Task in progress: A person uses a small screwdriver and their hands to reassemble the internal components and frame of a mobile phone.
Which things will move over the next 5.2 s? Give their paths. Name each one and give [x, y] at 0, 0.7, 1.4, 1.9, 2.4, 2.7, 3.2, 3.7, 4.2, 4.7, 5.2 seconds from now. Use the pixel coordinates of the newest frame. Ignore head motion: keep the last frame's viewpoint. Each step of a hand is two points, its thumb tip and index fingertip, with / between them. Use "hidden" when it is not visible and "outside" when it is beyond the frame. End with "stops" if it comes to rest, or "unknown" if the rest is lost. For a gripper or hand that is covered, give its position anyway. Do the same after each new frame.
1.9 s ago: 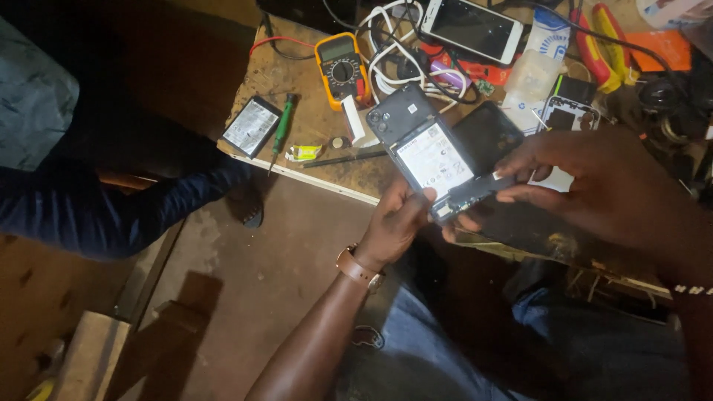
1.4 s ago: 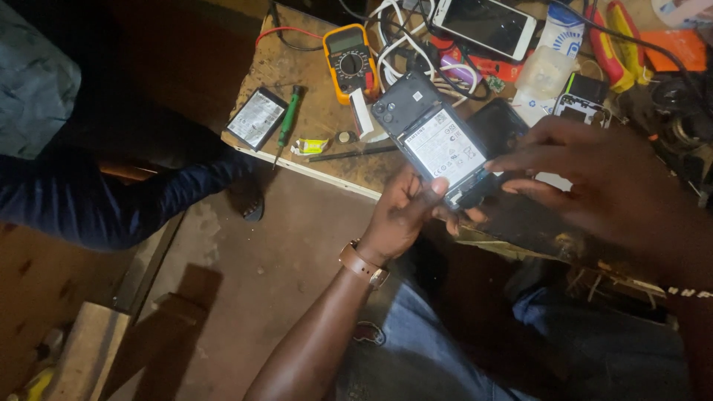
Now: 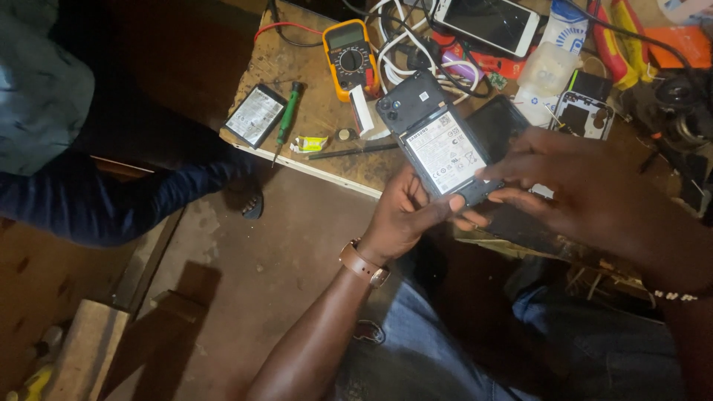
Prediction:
small black phone speaker cover: [474, 192] [479, 192] [479, 195] [481, 197] [484, 191] [491, 190] [489, 189] [489, 185] [478, 188] stops
left hand: [460, 203]/[457, 160] [463, 206]/[467, 163] [468, 208]/[474, 163] [469, 211]/[461, 157] [468, 213]/[447, 148] [460, 206]/[461, 182] [470, 208]/[465, 232] [458, 208]/[422, 217] [460, 205]/[418, 220] [468, 204]/[475, 211] [461, 202]/[441, 234]
right hand: [511, 203]/[483, 175] [496, 210]/[483, 182] [491, 205]/[491, 193] [498, 217]/[478, 150] [477, 200]/[467, 165] [486, 198]/[499, 141] [477, 209]/[495, 138] [473, 209]/[471, 146] [514, 167]/[486, 183] [498, 178]/[490, 171] [513, 148]/[483, 166]

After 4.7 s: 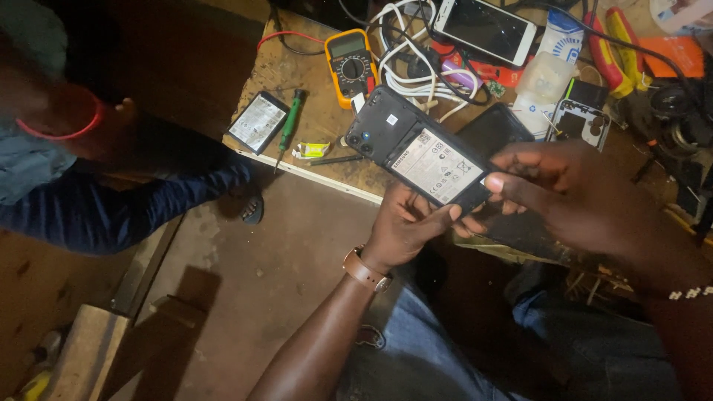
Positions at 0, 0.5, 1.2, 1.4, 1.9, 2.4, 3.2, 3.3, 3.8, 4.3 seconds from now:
opened black phone with white battery: [422, 154] [424, 150] [362, 182] [367, 176] [352, 160] stops
small black phone speaker cover: [472, 197] [471, 192] [415, 209] [419, 202] [406, 174] stops
small yellow and black screwdriver: [569, 145] [569, 145] [569, 145] [569, 145] [625, 126] [477, 167] [475, 177] [472, 177] [495, 150] [481, 163]
left hand: [465, 208]/[472, 215] [458, 207]/[439, 238] [411, 203]/[382, 133] [417, 201]/[382, 123] [398, 175]/[359, 109] [394, 179]/[356, 111] [395, 179]/[359, 111] stops
right hand: [495, 182]/[487, 176] [509, 153]/[480, 171] [522, 152]/[511, 142] [595, 149]/[601, 121] [587, 151]/[592, 115] [466, 179]/[473, 176] [471, 182]/[458, 175] [467, 183]/[456, 172] [482, 161]/[473, 149] [458, 174]/[455, 164]

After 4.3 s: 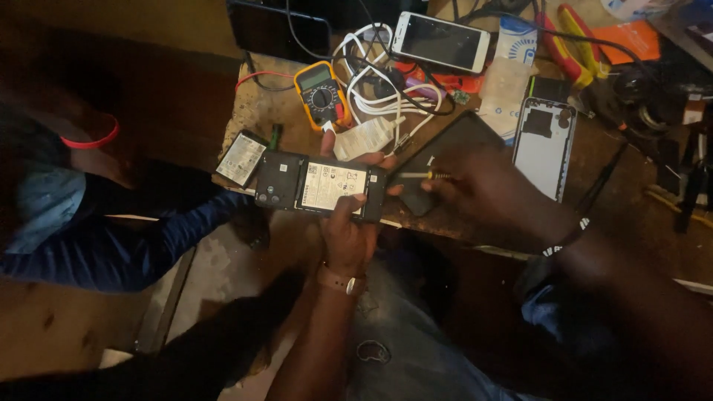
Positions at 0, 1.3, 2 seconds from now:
small yellow and black screwdriver: [432, 175] [446, 152] [461, 146]
left hand: [365, 198]/[328, 136] [364, 186]/[391, 175] [366, 186]/[370, 152]
right hand: [426, 185]/[425, 174] [440, 158]/[440, 149] [502, 168]/[453, 137]

